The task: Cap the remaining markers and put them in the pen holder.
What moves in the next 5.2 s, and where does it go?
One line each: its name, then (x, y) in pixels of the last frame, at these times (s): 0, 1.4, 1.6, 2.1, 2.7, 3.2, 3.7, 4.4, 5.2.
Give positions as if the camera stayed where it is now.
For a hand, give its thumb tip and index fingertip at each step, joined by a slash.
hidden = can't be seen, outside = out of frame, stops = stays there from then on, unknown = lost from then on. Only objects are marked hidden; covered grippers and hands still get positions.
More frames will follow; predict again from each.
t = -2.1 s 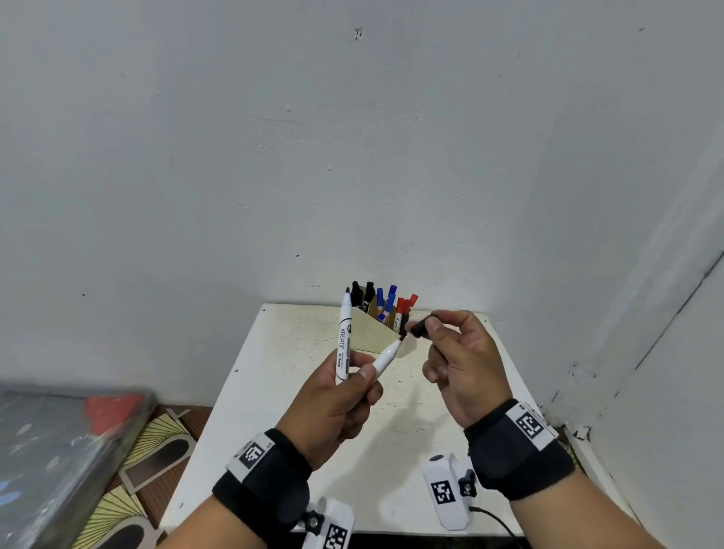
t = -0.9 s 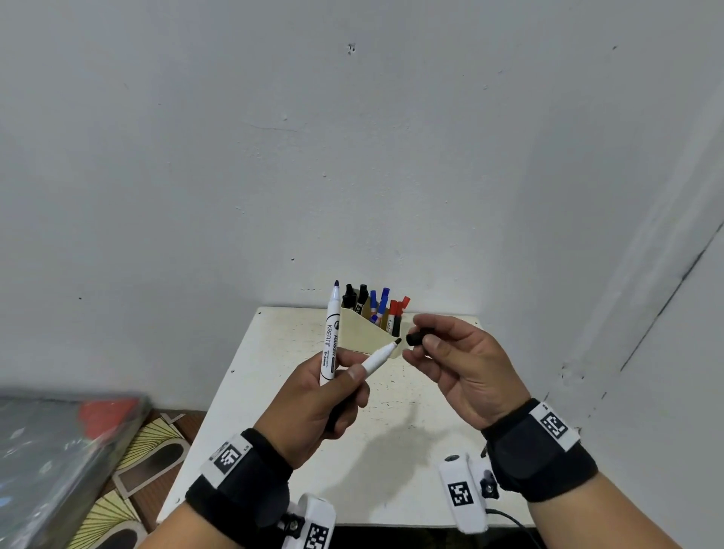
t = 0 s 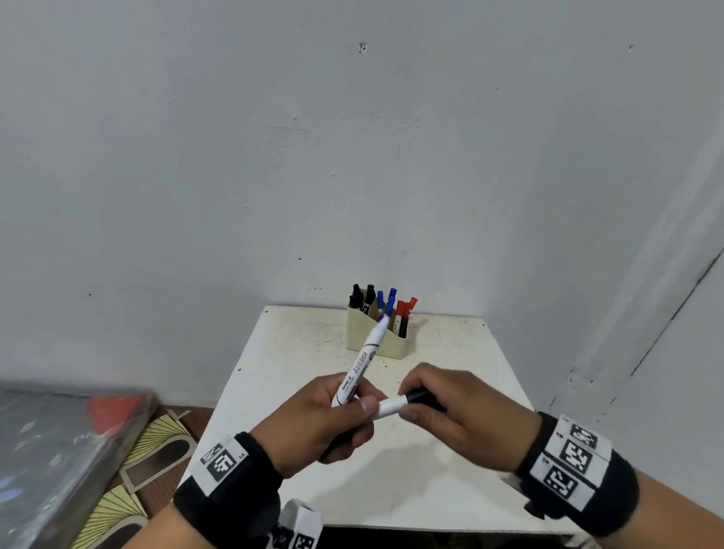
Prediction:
white marker with printed label: (362, 361) (324, 352) (311, 358) (313, 364) (308, 361) (318, 325) (293, 364) (303, 372) (296, 368)
plain white marker: (386, 408) (354, 362) (338, 361) (341, 366) (334, 361) (349, 329) (326, 365) (332, 372) (325, 366)
black marker cap: (420, 397) hidden hidden hidden (413, 270) (424, 330) (431, 301) (416, 276) (402, 252)
white marker with red band and black cap: hidden hidden hidden (360, 301) (374, 295) (371, 353) (387, 315) hidden hidden
left hand: (374, 401)/(372, 412) (340, 371)/(340, 378) (329, 372)/(330, 379) (331, 375)/(334, 384) (325, 367)/(335, 381) (340, 336)/(344, 350) (314, 375)/(319, 384) (321, 378)/(326, 389) (315, 372)/(321, 382)
right hand: (404, 411)/(409, 403) (401, 320)/(394, 323) (391, 292)/(380, 296) (356, 284)/(360, 286) (401, 272)/(396, 274) (406, 336)/(399, 333) (415, 296)/(410, 300) (356, 293)/(359, 294) (384, 259)/(391, 259)

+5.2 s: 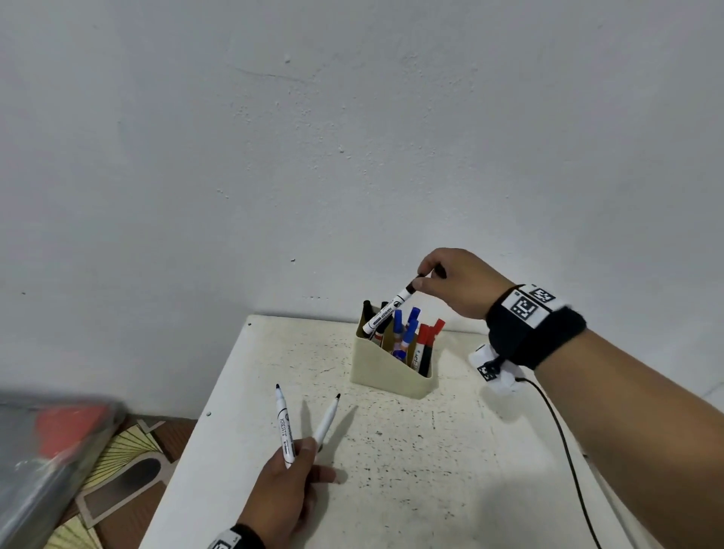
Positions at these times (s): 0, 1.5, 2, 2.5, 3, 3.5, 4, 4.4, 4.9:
white marker with printed label: (284, 427) (299, 525) (310, 544) (333, 514) (350, 545) (278, 511) (276, 503) (285, 494) (285, 477)
plain white marker: (325, 424) (386, 541) outside outside outside (343, 536) (340, 522) (348, 516) (343, 496)
black marker cap: (440, 271) (562, 477) (536, 504) (511, 523) (508, 531) (530, 484) (523, 495) (496, 516) (484, 508)
white marker with printed label: (388, 310) outside outside outside outside outside (399, 536) (399, 545) (401, 519)
left hand: (311, 436)/(319, 447) outside outside outside outside outside (321, 530)/outside (323, 523)/outside (324, 504)/(356, 535)
right hand: (414, 279)/(422, 278) (523, 467)/(490, 456) (490, 494)/(471, 498) (467, 519)/(456, 525) (470, 524)/(456, 531) (493, 473)/(472, 472) (483, 484)/(459, 489) (456, 506)/(444, 514) (447, 503)/(432, 465)

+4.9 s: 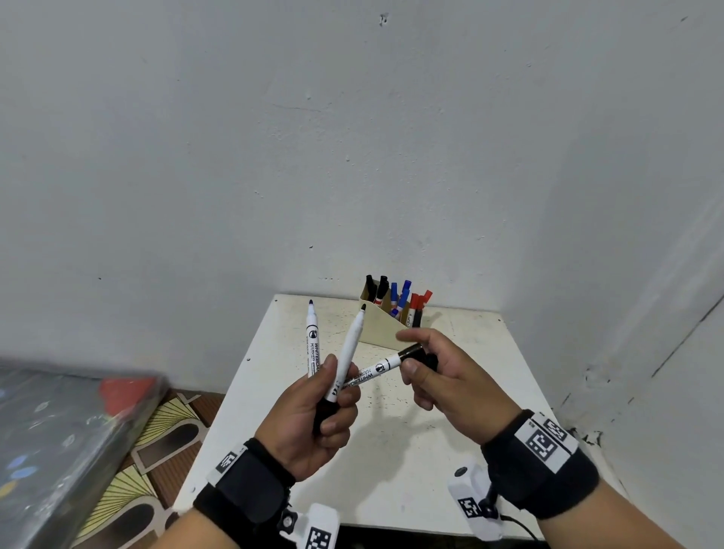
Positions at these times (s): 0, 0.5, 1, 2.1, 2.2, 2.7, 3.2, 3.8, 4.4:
white marker with printed label: (312, 341) (314, 339) (304, 361) (320, 362) stops
plain white marker: (346, 353) (343, 347) (335, 366) (349, 363) stops
black marker cap: (430, 361) (421, 354) (434, 285) hidden hidden (402, 235) (405, 235) (409, 234) (423, 221)
white marker with red band and black cap: hidden hidden hidden (368, 296) (369, 295) (374, 268) (369, 291) stops
white marker with printed label: (380, 367) (375, 358) (397, 299) hidden hidden hidden hidden hidden hidden
left hand: (335, 356)/(354, 375) (339, 352)/(354, 365) (324, 370)/(336, 383) (337, 371)/(339, 386) stops
right hand: (409, 360)/(400, 339) (408, 329)/(392, 335) (418, 279)/(416, 282) (365, 275)/(368, 276) (367, 273)/(372, 277) (384, 237)/(390, 245) (376, 279)/(391, 288) (393, 239)/(395, 244) (406, 222)/(406, 227)

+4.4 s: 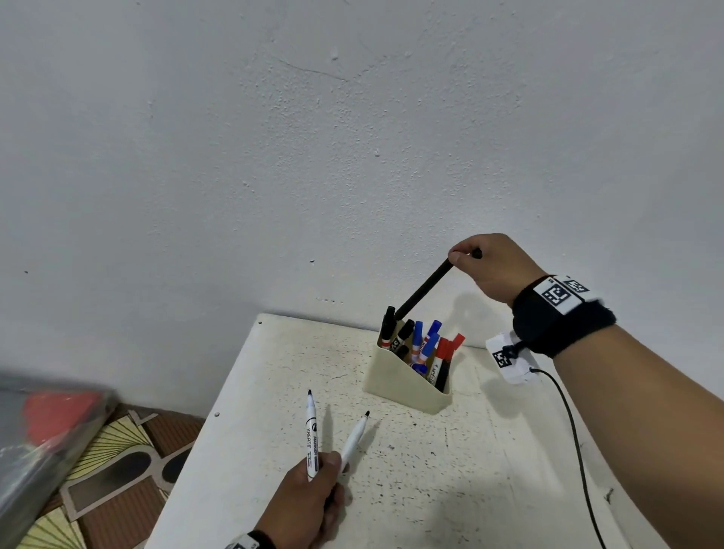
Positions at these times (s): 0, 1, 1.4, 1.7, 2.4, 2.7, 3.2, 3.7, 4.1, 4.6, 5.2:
white marker with printed label: (312, 436) (362, 540) outside outside outside outside outside outside outside outside outside
plain white marker: (353, 441) outside outside outside outside outside outside outside outside outside outside
all-black marker: (424, 289) (416, 547) outside outside outside outside outside outside outside outside outside
black marker cap: hidden hidden hidden (612, 488) outside outside outside outside outside outside outside
left hand: (338, 450)/(342, 471) outside outside outside outside outside outside outside outside outside outside
right hand: (454, 251)/(450, 256) (448, 456)/(442, 480) (480, 495)/(493, 537) (603, 429)/(583, 475) outside/(514, 543) outside outside outside (554, 519)/(529, 512) outside outside

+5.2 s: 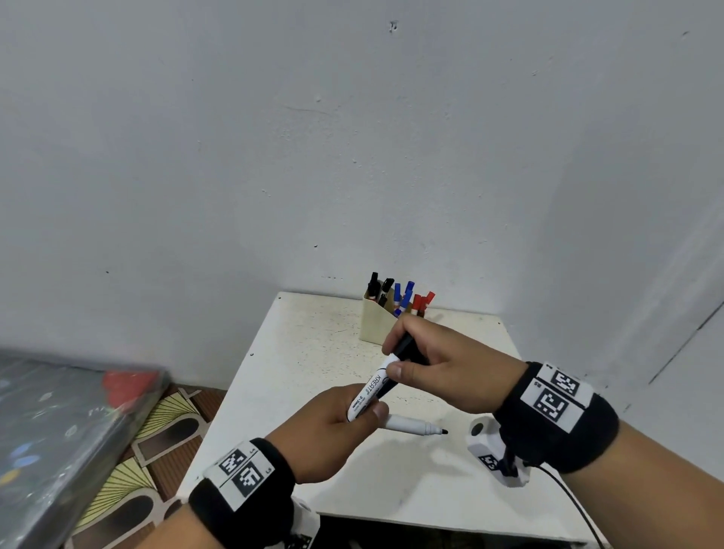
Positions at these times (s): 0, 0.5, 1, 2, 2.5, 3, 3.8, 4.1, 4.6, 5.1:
white marker with printed label: (376, 384) (383, 352) (387, 285) stops
plain white marker: (409, 426) (384, 393) (326, 352) (344, 333) (347, 350) (348, 351) (358, 346) (358, 341) (352, 346) (361, 353)
all-black marker: (386, 387) (370, 350) (337, 349) (365, 340) (390, 364) (392, 364) (390, 370) (388, 353) (380, 359) (378, 356)
black marker cap: (405, 346) (426, 319) (401, 265) (384, 270) stops
black marker cap: hidden hidden hidden (367, 388) (451, 319) (437, 331) (435, 350) (428, 327) (417, 332) (445, 298)
left hand: (382, 402)/(355, 423) (369, 387)/(359, 401) (311, 349)/(324, 372) (334, 338)/(361, 360) (340, 350)/(340, 391) (340, 347)/(341, 393) (347, 341)/(346, 383) (345, 334)/(350, 374) (341, 339)/(343, 382) (341, 346)/(344, 389)
right hand: (388, 364)/(387, 354) (406, 332)/(407, 324) (393, 268)/(399, 269) (362, 400)/(357, 390) (470, 306)/(461, 316) (439, 323)/(434, 332) (418, 355)/(420, 360) (416, 335)/(408, 340) (410, 336)/(397, 343) (445, 300)/(423, 311)

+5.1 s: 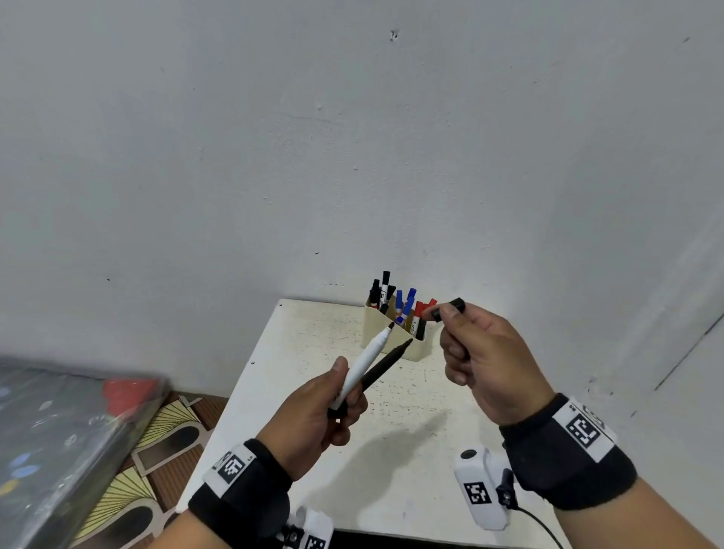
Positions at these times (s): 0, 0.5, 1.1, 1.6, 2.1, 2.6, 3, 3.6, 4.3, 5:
plain white marker: (363, 364) (383, 368) (391, 370) (399, 382) (404, 397) (392, 371) (399, 273) hidden hidden hidden
black marker cap: hidden hidden hidden hidden hidden hidden hidden hidden (418, 297) (445, 310)
all-black marker: (381, 368) (388, 354) (385, 351) (402, 366) (409, 380) (387, 342) (307, 339) (295, 354) (310, 351) (396, 365)
black marker cap: (448, 308) (428, 327) (434, 351) (444, 370) (450, 391) (430, 360) (425, 260) hidden hidden hidden
left hand: (344, 358)/(346, 402) (359, 370)/(353, 408) (364, 369)/(353, 405) (377, 374)/(350, 408) (389, 379)/(346, 411) (377, 348)/(358, 384) (299, 346)/(313, 372) (289, 364)/(301, 389) (306, 378)/(325, 376) (376, 410)/(386, 379)
right hand: (448, 310)/(427, 321) (426, 331)/(406, 345) (424, 362)/(416, 354) (428, 386)/(429, 386) (429, 397)/(433, 405) (409, 364)/(414, 374) (414, 263)/(422, 271) (369, 298)/(381, 304) (417, 294)/(409, 296) (461, 307)/(456, 301)

